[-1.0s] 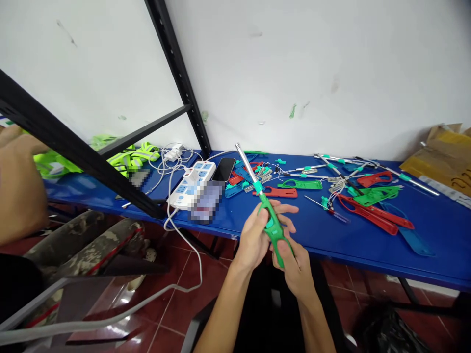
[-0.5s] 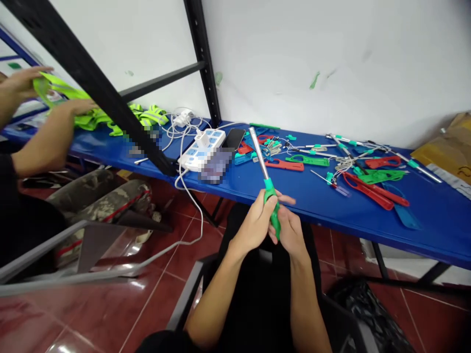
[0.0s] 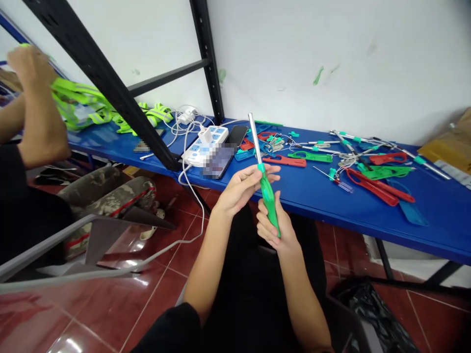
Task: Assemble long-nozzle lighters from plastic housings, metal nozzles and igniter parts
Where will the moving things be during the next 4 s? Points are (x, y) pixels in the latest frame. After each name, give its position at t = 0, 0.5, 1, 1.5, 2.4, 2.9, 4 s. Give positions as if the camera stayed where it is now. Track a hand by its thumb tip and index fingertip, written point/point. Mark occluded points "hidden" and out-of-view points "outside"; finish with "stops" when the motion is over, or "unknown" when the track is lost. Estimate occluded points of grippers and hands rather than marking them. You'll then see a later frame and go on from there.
green long-nozzle lighter: (263, 178) (271, 184) (273, 204) (275, 196) (309, 200) (312, 202) (281, 145)
left hand: (263, 170)/(272, 169) (272, 184)/(274, 178) (273, 197)/(274, 196) (279, 191)/(275, 200) (322, 195)/(322, 205) (315, 198)/(328, 208) (291, 158)/(282, 147)
right hand: (276, 191)/(265, 215) (283, 195)/(268, 214) (281, 207)/(270, 222) (264, 209)/(258, 210) (302, 205)/(292, 204) (322, 209)/(304, 224) outside

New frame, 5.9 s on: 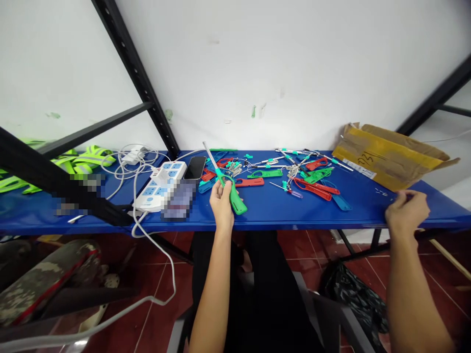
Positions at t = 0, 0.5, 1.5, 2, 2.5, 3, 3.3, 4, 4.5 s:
green long-nozzle lighter: (223, 180) (213, 173) (220, 171) (225, 175) (226, 177) (231, 173) (230, 176) (235, 175) (235, 175)
small purple-handled screwdriver: (288, 190) (288, 190) (288, 190) (288, 190) (288, 188) (267, 198) (267, 202) stops
left hand: (232, 179)/(225, 180) (214, 177)/(224, 177) (217, 180)/(230, 175) (222, 177)/(236, 181) (228, 181)/(234, 184) (232, 177)/(236, 186) (233, 178)/(237, 187) (236, 177)/(240, 190) (236, 178)/(240, 190)
right hand: (397, 188)/(387, 189) (242, 206)/(241, 209) (235, 209)/(236, 206) (247, 206)/(250, 198) (288, 190)/(287, 191) (270, 201)/(265, 199) stops

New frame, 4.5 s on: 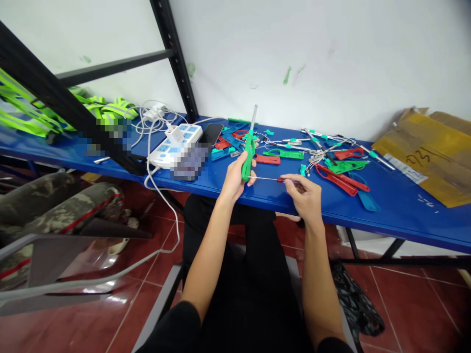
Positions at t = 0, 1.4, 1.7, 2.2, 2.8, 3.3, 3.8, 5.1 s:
small purple-handled screwdriver: (280, 180) (280, 180) (278, 179) (280, 180) (279, 179) (280, 179) (275, 183) (271, 184)
right hand: (285, 180)/(279, 178) (284, 181)/(278, 178) (281, 181)/(275, 177) (283, 181)/(278, 177) (283, 181)/(277, 177) (282, 181)/(277, 177) (277, 182)/(274, 185) (272, 185)/(275, 185)

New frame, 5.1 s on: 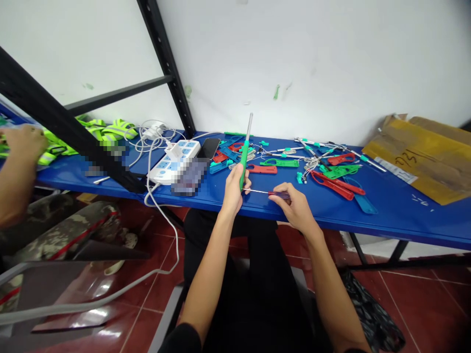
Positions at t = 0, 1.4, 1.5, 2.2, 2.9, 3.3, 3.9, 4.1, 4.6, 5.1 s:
right hand: (270, 195)/(274, 194) (269, 196)/(273, 198) (268, 196)/(272, 198) (270, 197)/(272, 192) (271, 195)/(274, 192) (272, 192)/(274, 192) (271, 193)/(273, 190) (270, 192)/(274, 199) (271, 193)/(272, 197) (262, 201)/(261, 201)

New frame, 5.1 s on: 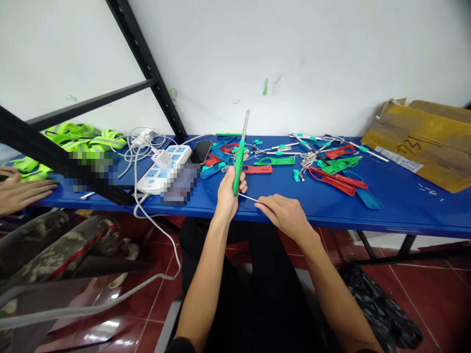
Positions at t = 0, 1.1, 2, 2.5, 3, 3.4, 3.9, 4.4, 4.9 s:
green long-nozzle lighter: (240, 153) (267, 177) (271, 186) (340, 158) (338, 163) (334, 163) (426, 132) hidden hidden
small purple-handled screwdriver: (258, 201) (264, 246) (292, 184) stops
red lighter housing half: (256, 170) (256, 170) (256, 170) (256, 170) (256, 170) (256, 170) (256, 170) (256, 170) (246, 169)
left hand: (237, 161)/(241, 174) (242, 211)/(255, 196) (267, 228)/(249, 201) (287, 270)/(291, 252) (280, 259)/(285, 252) (278, 254)/(282, 248) (277, 252)/(279, 246) (281, 255)/(284, 246) (219, 155)/(222, 150)
right hand: (257, 205)/(257, 205) (262, 241)/(266, 261) (269, 209)/(256, 202) (337, 177)/(331, 195) (338, 180)/(340, 196) (336, 179)/(342, 195) (415, 161)/(424, 161) (431, 107)/(431, 117) (250, 172)/(253, 165)

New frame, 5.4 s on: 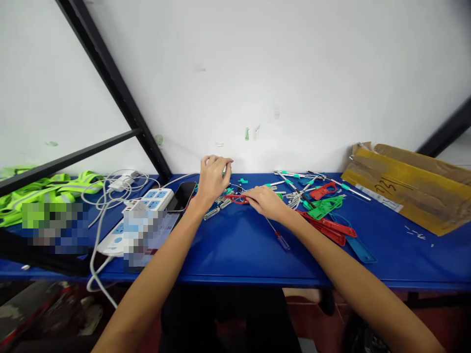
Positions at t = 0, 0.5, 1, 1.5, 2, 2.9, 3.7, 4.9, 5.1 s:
red lighter housing half: (244, 199) (237, 221) (232, 240) stops
metal nozzle with teal collar: (269, 185) (269, 185) (266, 187) (266, 186) (264, 180) (263, 183) (259, 183) stops
left hand: (228, 164)/(233, 165) (224, 182)/(227, 184) (244, 196)/(247, 192) (244, 192)/(247, 190) (245, 188)/(246, 182) (244, 182)/(247, 189) (246, 185)/(247, 185) stops
right hand: (246, 199)/(240, 199) (237, 221)/(235, 221) (269, 190)/(269, 192) (270, 185)/(268, 187) (272, 179)/(269, 181) (267, 185)/(267, 185) (265, 185)/(263, 186) (259, 187)/(258, 189) (261, 185)/(258, 187)

